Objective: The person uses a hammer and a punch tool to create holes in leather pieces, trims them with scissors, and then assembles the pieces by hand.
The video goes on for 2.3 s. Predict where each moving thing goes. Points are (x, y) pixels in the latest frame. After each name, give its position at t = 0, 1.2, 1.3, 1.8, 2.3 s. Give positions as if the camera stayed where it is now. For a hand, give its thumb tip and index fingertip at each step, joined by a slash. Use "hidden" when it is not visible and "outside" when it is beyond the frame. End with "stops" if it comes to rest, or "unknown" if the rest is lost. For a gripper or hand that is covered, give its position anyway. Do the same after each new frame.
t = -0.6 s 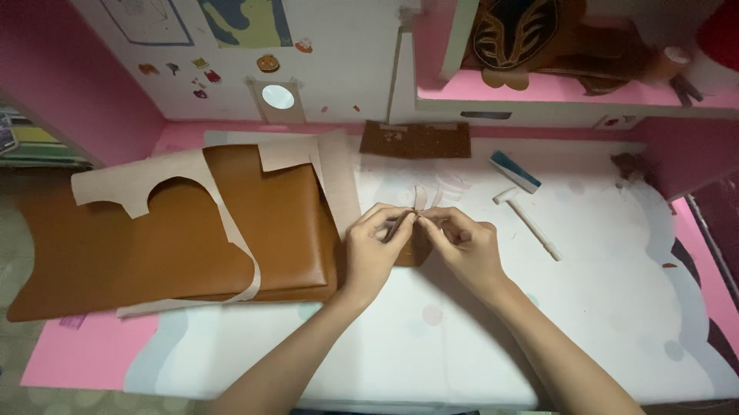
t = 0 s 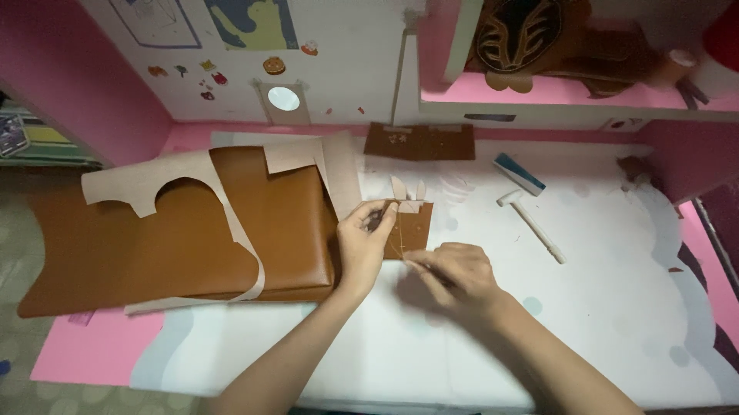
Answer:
small brown leather piece with beige tabs: (408, 226) (416, 219) (416, 219) (425, 221) (422, 222)
needle with light thread: (402, 250) (401, 292) (405, 285) (421, 228) (412, 254)
left hand: (393, 209)/(395, 203) (406, 211)/(408, 206) (407, 211)/(408, 206) (418, 220)/(421, 215) (411, 214)/(412, 209)
right hand: (412, 259)/(405, 258) (400, 306)/(401, 306) (402, 290)/(404, 290) (424, 231)/(423, 229) (411, 267)/(409, 262)

